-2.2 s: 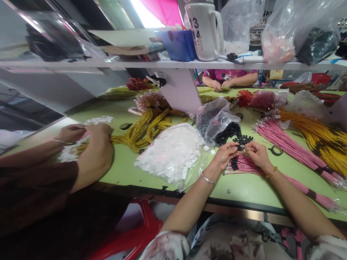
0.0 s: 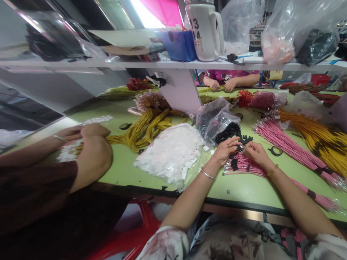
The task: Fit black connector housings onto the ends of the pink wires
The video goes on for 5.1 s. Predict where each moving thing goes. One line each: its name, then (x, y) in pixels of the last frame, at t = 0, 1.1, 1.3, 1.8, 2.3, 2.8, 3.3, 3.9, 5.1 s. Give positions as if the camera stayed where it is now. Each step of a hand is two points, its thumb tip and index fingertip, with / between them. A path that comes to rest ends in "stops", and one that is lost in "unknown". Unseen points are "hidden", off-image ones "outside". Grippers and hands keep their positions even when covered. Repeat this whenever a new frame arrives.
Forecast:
black connector housing: hidden hidden hidden (227, 146) (238, 144) (240, 148) (240, 149) hidden hidden
left hand: (239, 149)/(240, 139) (228, 149)/(231, 146) (225, 147)/(227, 142) (224, 152)/(227, 149) (237, 145)/(237, 143) (240, 151)/(238, 144) (241, 152)/(240, 147) (232, 145)/(234, 142) (236, 144)/(236, 140)
right hand: (245, 148)/(247, 152) (251, 141)/(253, 140) (245, 146)/(247, 147) (243, 148)/(245, 149) (243, 148)/(246, 151) (244, 148)/(247, 153) (245, 151)/(248, 154) (245, 147)/(246, 147) (245, 144)/(246, 147)

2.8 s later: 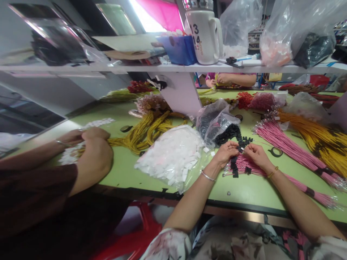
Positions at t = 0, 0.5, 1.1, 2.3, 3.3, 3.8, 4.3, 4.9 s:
black connector housing: hidden hidden (233, 141) (236, 143) (242, 149) (240, 152) hidden hidden
left hand: (240, 153)/(238, 146) (241, 153)/(240, 149) (232, 146)/(234, 143) (236, 145)/(236, 141) (241, 151)/(242, 147) (240, 152)/(241, 149) (236, 145)/(236, 135) (254, 198)/(256, 180)
right hand: (244, 149)/(247, 154) (245, 153)/(248, 155) (245, 148)/(246, 149) (245, 145)/(246, 148) (246, 150)/(247, 152) (245, 157)/(245, 152) (252, 159)/(256, 160) (242, 161)/(247, 162)

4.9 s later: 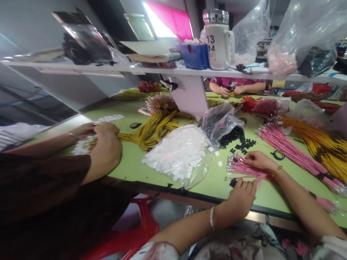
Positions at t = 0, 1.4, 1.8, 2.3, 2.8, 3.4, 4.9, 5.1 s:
black connector housing: hidden (236, 141) (239, 141) (242, 146) (242, 147) (243, 147) (246, 148) (246, 148)
left hand: (255, 198)/(257, 181) (234, 146)/(236, 145) (238, 144)/(238, 141) (244, 148)/(242, 147) (242, 148)/(240, 145) (244, 150)/(244, 147) stops
right hand: (245, 162)/(249, 163) (248, 144)/(250, 145) (246, 148)/(250, 149) (245, 149)/(247, 150) (247, 148)/(253, 150) (246, 149)/(250, 152) (250, 147)/(252, 150) (250, 146)/(255, 151)

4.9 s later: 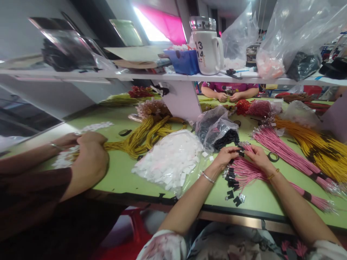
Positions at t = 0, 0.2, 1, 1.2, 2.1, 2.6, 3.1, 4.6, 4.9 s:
black connector housing: (241, 152) (240, 152) (240, 152) (240, 151) (239, 153) (240, 159) hidden hidden hidden
left hand: (241, 155)/(241, 150) (240, 154)/(241, 149) (240, 151)/(239, 148) (239, 151)/(239, 149) (240, 153)/(240, 151) (241, 160)/(242, 159) (245, 155)/(244, 153) (240, 155)/(238, 150) (242, 156)/(238, 153)

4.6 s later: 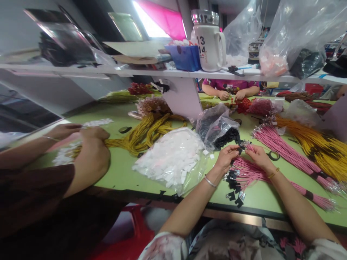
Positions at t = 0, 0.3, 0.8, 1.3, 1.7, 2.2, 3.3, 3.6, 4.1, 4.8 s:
black connector housing: hidden hidden (234, 144) (235, 145) (236, 146) (238, 146) (242, 149) (243, 150) hidden hidden
left hand: (241, 153)/(239, 148) (242, 154)/(239, 151) (236, 150)/(235, 150) (233, 148)/(235, 147) (237, 150)/(238, 146) (239, 148)/(237, 147) (242, 154)/(241, 144) (241, 158)/(243, 150) (241, 147)/(242, 145) (241, 150)/(241, 147)

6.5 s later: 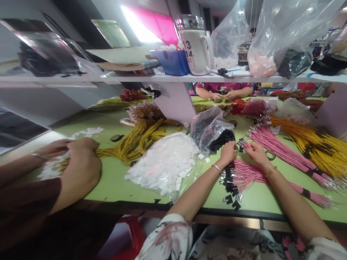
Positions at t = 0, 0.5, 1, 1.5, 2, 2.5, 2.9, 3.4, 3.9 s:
black connector housing: (237, 146) (239, 150) (238, 153) (237, 165) hidden hidden hidden hidden hidden
left hand: (237, 151)/(238, 148) (239, 153)/(239, 149) (238, 155)/(239, 151) (239, 166)/(242, 166) (242, 152)/(241, 149) (235, 156)/(237, 152) (237, 150)/(237, 147) (238, 153)/(237, 148) (239, 156)/(237, 151)

